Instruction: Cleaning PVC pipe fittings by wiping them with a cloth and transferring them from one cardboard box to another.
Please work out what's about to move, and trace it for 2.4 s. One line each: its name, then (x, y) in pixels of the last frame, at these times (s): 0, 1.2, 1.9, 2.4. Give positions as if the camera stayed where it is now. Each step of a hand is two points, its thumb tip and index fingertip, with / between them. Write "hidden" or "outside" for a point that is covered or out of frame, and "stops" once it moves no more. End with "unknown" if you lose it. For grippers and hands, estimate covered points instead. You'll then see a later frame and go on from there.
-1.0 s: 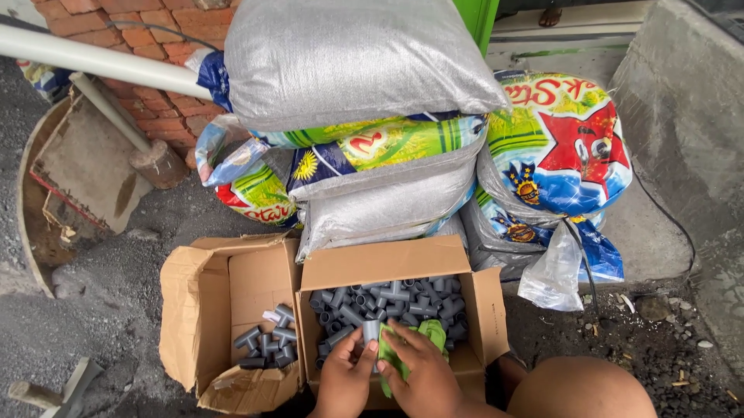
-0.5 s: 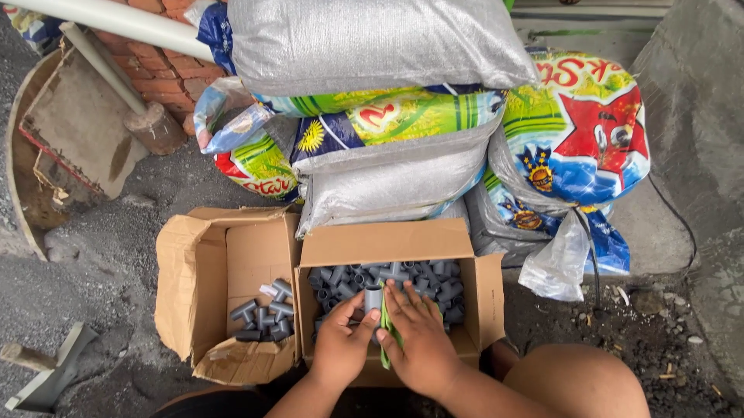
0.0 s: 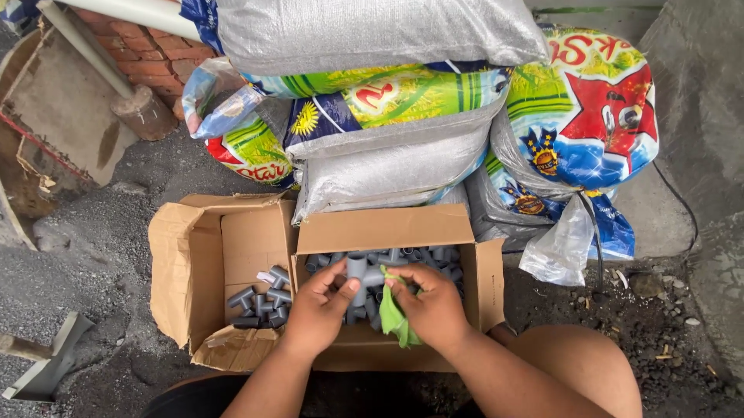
gray PVC tee fitting: (363, 276) (373, 285) stops
left hand: (356, 284)/(350, 258) (373, 291)/(369, 267) stops
right hand: (390, 283)/(387, 270) (387, 286)/(386, 281) (388, 305)/(385, 308) (397, 282)/(396, 279)

